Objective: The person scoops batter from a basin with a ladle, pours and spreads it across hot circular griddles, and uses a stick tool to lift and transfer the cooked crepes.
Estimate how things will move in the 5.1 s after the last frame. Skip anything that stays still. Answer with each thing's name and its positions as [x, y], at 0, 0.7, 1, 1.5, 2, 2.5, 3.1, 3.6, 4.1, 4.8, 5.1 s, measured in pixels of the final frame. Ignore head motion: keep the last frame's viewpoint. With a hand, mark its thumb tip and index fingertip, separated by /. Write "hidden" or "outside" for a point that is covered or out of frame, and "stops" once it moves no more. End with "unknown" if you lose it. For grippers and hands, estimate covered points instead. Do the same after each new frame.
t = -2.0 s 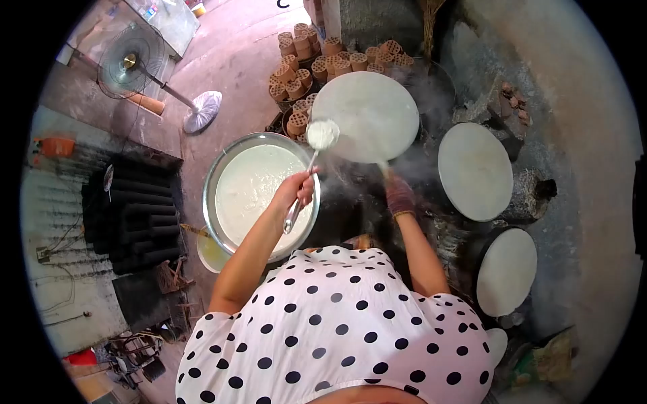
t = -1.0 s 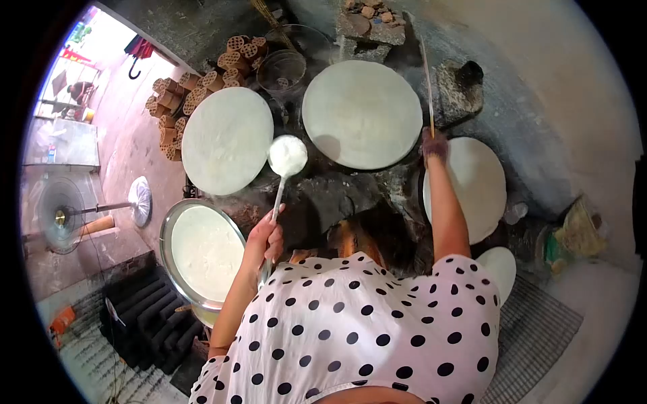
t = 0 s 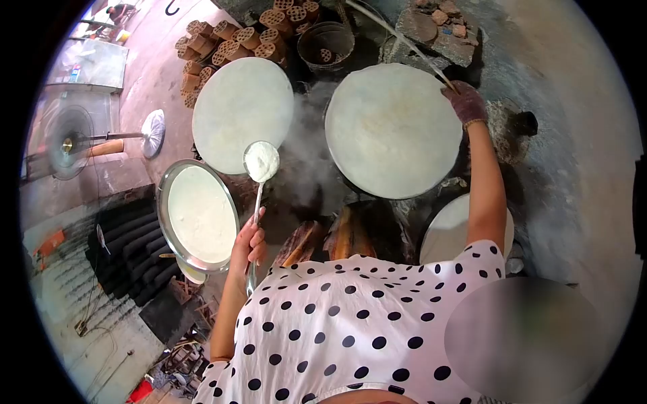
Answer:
metal ladle: [260, 192] [266, 207] [311, 244] [338, 339] [338, 376] [262, 344] [203, 248] [193, 254] [98, 274] [224, 244] [345, 203]
long flat spatula stick: [414, 48] [471, 189] outside outside outside [350, 337] [214, 268] [214, 265] [130, 263] [276, 257] [398, 258]
thin round white crepe: [393, 131] [390, 171] [393, 319] outside [363, 398] outside stops
left hand: [253, 224]/[263, 211] [250, 235]/[262, 220] [286, 254]/[302, 249] [308, 335]/[322, 335] [317, 375]/[327, 375] [247, 347]/[259, 342] [203, 257]/[208, 252] [197, 258]/[195, 258] [108, 288]/[107, 275] [220, 259]/[231, 251] [321, 221]/[334, 222]
right hand: [443, 91]/[450, 86] [428, 222]/[434, 226] [388, 375]/[389, 373] outside outside [333, 358]/[343, 356] [228, 282]/[227, 271] [228, 288]/[227, 276] [163, 298]/[161, 283] [289, 296]/[295, 290] [379, 302]/[394, 296]

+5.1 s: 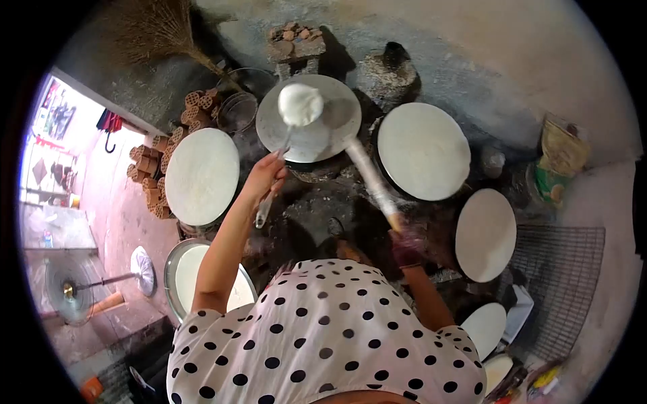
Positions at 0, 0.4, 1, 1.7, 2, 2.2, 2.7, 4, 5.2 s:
metal ladle: [288, 137] [328, 107] [239, 83] [229, 151] [234, 160] [237, 166] [238, 175] [241, 189] [246, 233]
long flat spatula stick: [374, 186] [367, 130] [344, 117] [325, 103] [322, 100] [315, 97] [316, 102] [309, 95] [341, 135]
left hand: [283, 161]/[291, 157] [329, 115]/[331, 116] [245, 108]/[239, 94] [227, 175]/[234, 168] [235, 181]/[241, 175] [240, 186]/[246, 179] [243, 196]/[247, 186] [248, 206]/[251, 198] [254, 251]/[256, 241]
right hand: [393, 234]/[399, 218] [386, 167]/[391, 152] [337, 145]/[344, 142] [340, 130]/[344, 126] [329, 121]/[337, 121] [336, 117]/[337, 115] [336, 119]/[337, 110] [334, 109]/[332, 100] [346, 162]/[349, 160]

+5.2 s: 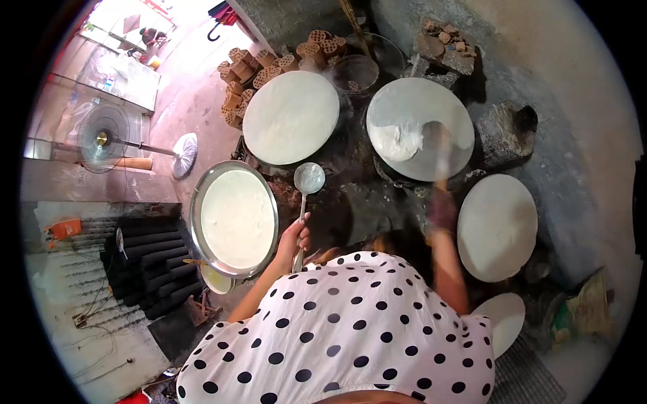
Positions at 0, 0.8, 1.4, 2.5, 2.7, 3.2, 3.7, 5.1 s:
metal ladle: [303, 202] [264, 214] [291, 201] [333, 184] [336, 180] [381, 150] [392, 140] [452, 214]
long flat spatula stick: [442, 167] [392, 159] [426, 175] [437, 150] [458, 168] [433, 158] [433, 158] [549, 230]
left hand: [301, 223]/[308, 215] [258, 236]/[267, 228] [284, 221]/[294, 216] [323, 203]/[333, 199] [324, 203]/[334, 197] [375, 161]/[381, 163] [383, 148]/[396, 149] [432, 232]/[442, 223]
right hand: [430, 194]/[433, 193] [383, 186]/[375, 193] [424, 205]/[419, 213] [432, 175]/[436, 171] [441, 188]/[448, 186] [436, 201]/[440, 192] [430, 192]/[434, 183] [529, 247]/[531, 252]

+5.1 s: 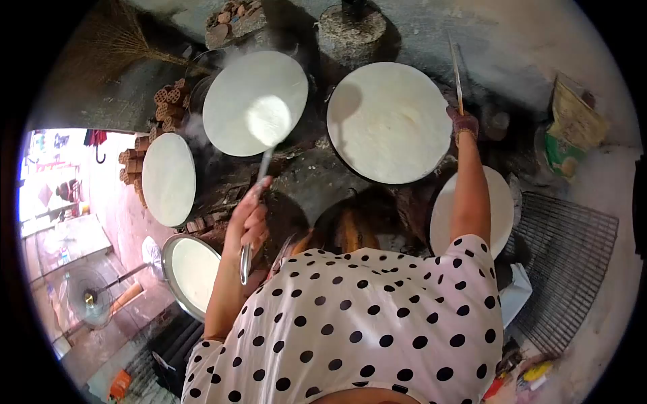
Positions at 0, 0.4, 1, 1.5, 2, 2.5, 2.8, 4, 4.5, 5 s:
metal ladle: [264, 167] [245, 158] [355, 188] [443, 283] [443, 285] [448, 196] [431, 145] [317, 98] [275, 144] [262, 167]
long flat spatula stick: [458, 81] [463, 50] [490, 359] [495, 372] [484, 345] [497, 286] [457, 190] [437, 153] [438, 137] [429, 121]
thin round white crepe: [389, 122] [402, 110] [452, 312] [478, 398] [478, 376] [477, 367] stops
left hand: [250, 199]/[265, 181] [237, 181]/[250, 166] [337, 198]/[350, 194] [423, 288]/[436, 287] [423, 294]/[434, 290] [425, 213]/[427, 205] [419, 155]/[421, 149] [304, 130]/[313, 112] [270, 184]/[282, 171] [261, 199]/[270, 208]
right hand: [449, 111]/[458, 115] [464, 99]/[474, 108] [453, 349]/[457, 344] [472, 396]/[474, 395] [468, 360]/[470, 360] [472, 313]/[484, 308] [447, 245]/[461, 234] [415, 179]/[422, 174] [422, 169]/[430, 165] [423, 157]/[434, 151]

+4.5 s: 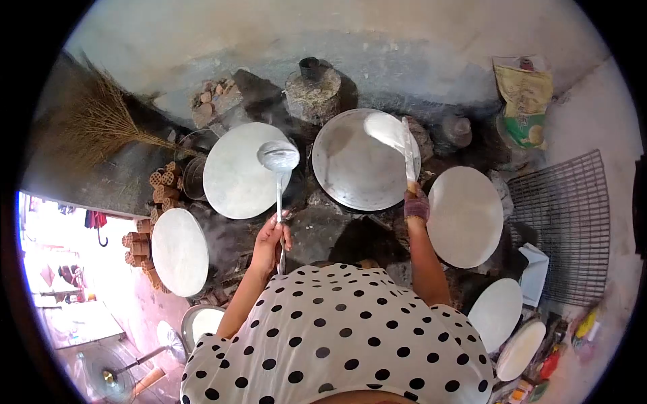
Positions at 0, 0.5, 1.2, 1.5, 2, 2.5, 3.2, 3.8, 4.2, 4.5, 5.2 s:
metal ladle: [279, 190] [272, 212] [269, 226] [272, 227] [269, 226] [276, 240] [281, 262] [244, 291] [236, 295] [246, 284] [279, 261]
long flat spatula stick: [408, 157] [396, 146] [364, 154] [361, 154] [366, 161] [373, 140] [384, 192] [354, 202] [353, 202] [338, 204] [386, 202]
left hand: [282, 223]/[289, 212] [277, 240]/[285, 246] [278, 254]/[286, 260] [280, 255]/[288, 261] [279, 253]/[287, 258] [289, 266]/[296, 268] [292, 287]/[300, 291] [252, 313]/[260, 318] [244, 318]/[251, 322] [252, 308]/[260, 313] [284, 289]/[292, 294]
right hand: [404, 188]/[410, 182] [401, 177]/[409, 170] [388, 182]/[389, 170] [387, 180]/[386, 167] [400, 178]/[396, 164] [401, 166]/[397, 153] [422, 213]/[418, 198] [345, 223]/[344, 230] [350, 230]/[345, 238] [344, 229]/[346, 235] [397, 234]/[393, 244]

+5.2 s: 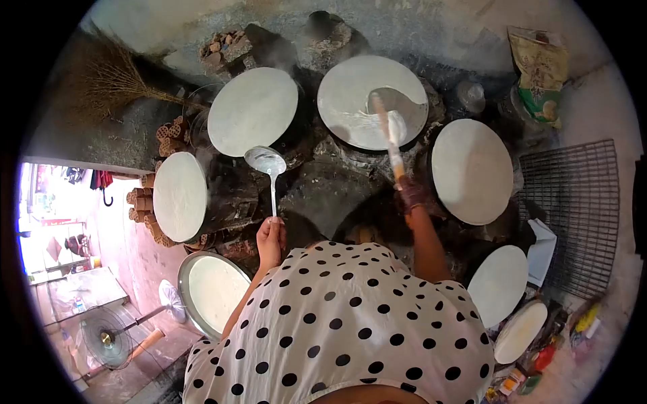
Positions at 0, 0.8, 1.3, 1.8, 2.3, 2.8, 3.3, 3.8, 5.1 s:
metal ladle: [273, 188] [286, 180] [282, 184] [286, 186] [290, 180] [333, 141] [334, 134] [288, 160] [269, 243]
long flat spatula stick: [390, 143] [417, 121] [420, 124] [409, 106] [382, 123] [398, 143] [398, 129] [376, 171] [295, 91]
left hand: [275, 219]/[283, 226] [287, 210]/[294, 217] [283, 215]/[290, 223] [288, 216]/[296, 223] [292, 212]/[299, 209] [334, 155]/[337, 161] [331, 150]/[342, 149] [282, 194]/[296, 182] [277, 266]/[281, 255]
right hand: [401, 178]/[397, 188] [417, 153]/[419, 146] [407, 154]/[412, 151] [406, 138]/[407, 131] [407, 161]/[406, 152] [413, 179]/[415, 171] [392, 178]/[396, 169] [387, 206]/[394, 199] [303, 126]/[314, 130]

